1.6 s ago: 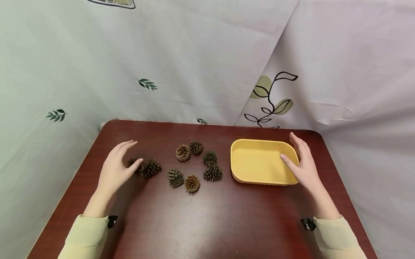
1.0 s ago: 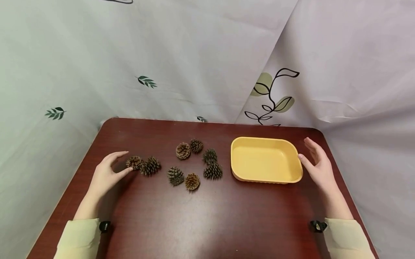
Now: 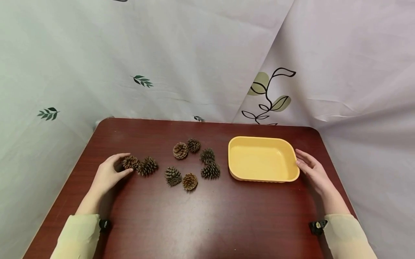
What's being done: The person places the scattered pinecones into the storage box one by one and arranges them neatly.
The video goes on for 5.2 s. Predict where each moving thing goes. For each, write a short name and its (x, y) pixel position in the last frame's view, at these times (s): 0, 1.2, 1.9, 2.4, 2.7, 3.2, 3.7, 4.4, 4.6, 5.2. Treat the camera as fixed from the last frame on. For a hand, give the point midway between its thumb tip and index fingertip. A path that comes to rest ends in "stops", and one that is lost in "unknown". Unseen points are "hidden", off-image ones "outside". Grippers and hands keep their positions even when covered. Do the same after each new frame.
small brown pinecone: (131, 163) (147, 149) (197, 145) (227, 149) (237, 154) (241, 162) (241, 166) stops
left hand: (125, 163) (141, 148) (194, 143) (226, 148) (237, 154) (242, 165) (242, 169) (243, 165) (240, 161) (211, 157)

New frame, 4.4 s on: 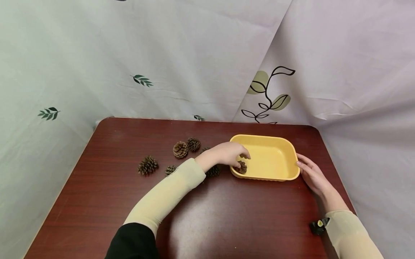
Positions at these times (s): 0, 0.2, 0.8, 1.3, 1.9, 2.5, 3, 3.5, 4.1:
large brown pinecone: (148, 165) (148, 165) (148, 165) (148, 165) (148, 165) (148, 165) (148, 165) (146, 161) (162, 153)
left hand: (243, 164) (240, 160) (211, 156) (178, 151) (146, 156) (138, 165) (138, 166) (136, 162) (154, 154)

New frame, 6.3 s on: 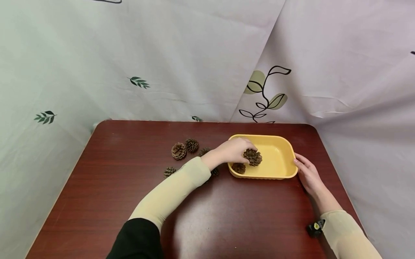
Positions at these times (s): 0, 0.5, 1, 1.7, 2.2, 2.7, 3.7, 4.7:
large brown pinecone: (253, 157) (252, 163) (254, 166) stops
left hand: (252, 158) (252, 163) (253, 168) (254, 170) (254, 170) (252, 165) (207, 149) (166, 166)

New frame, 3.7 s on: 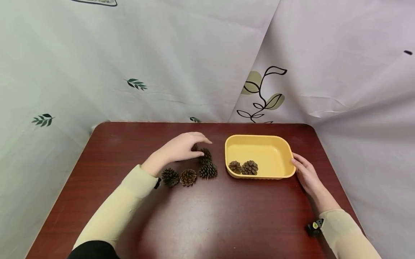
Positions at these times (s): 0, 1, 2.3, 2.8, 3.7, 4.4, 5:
dark greenish pinecone: (170, 177) (170, 177) (170, 177) (171, 172) (205, 151) (247, 147) (267, 156)
left hand: (204, 150) (164, 168) (164, 175) (165, 170) (203, 149) (246, 144) (269, 155)

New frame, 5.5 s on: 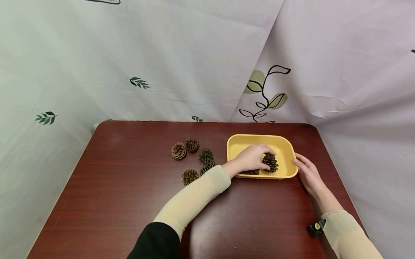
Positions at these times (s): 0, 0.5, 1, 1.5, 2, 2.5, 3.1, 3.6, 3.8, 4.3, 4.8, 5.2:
round reddish-brown pinecone: (179, 151) (179, 151) (179, 151) (179, 151) (179, 151) (179, 151) (179, 151) (179, 151) (179, 151) (179, 151) (181, 145) (191, 137)
left hand: (272, 163) (271, 168) (270, 169) (265, 161) (241, 144) (209, 134) (185, 138) (177, 143) (178, 146) (177, 149) (177, 143) (188, 135)

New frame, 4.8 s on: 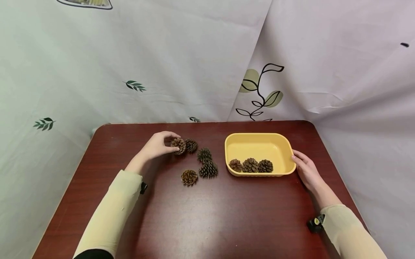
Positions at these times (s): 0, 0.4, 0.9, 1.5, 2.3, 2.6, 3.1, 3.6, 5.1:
round reddish-brown pinecone: (178, 146) (188, 137) (213, 134) (252, 138) (280, 151) (282, 158) (282, 163) (281, 165) (280, 166)
left hand: (175, 144) (185, 135) (212, 132) (253, 137) (284, 151) (286, 158) (286, 164) (284, 168) (260, 160)

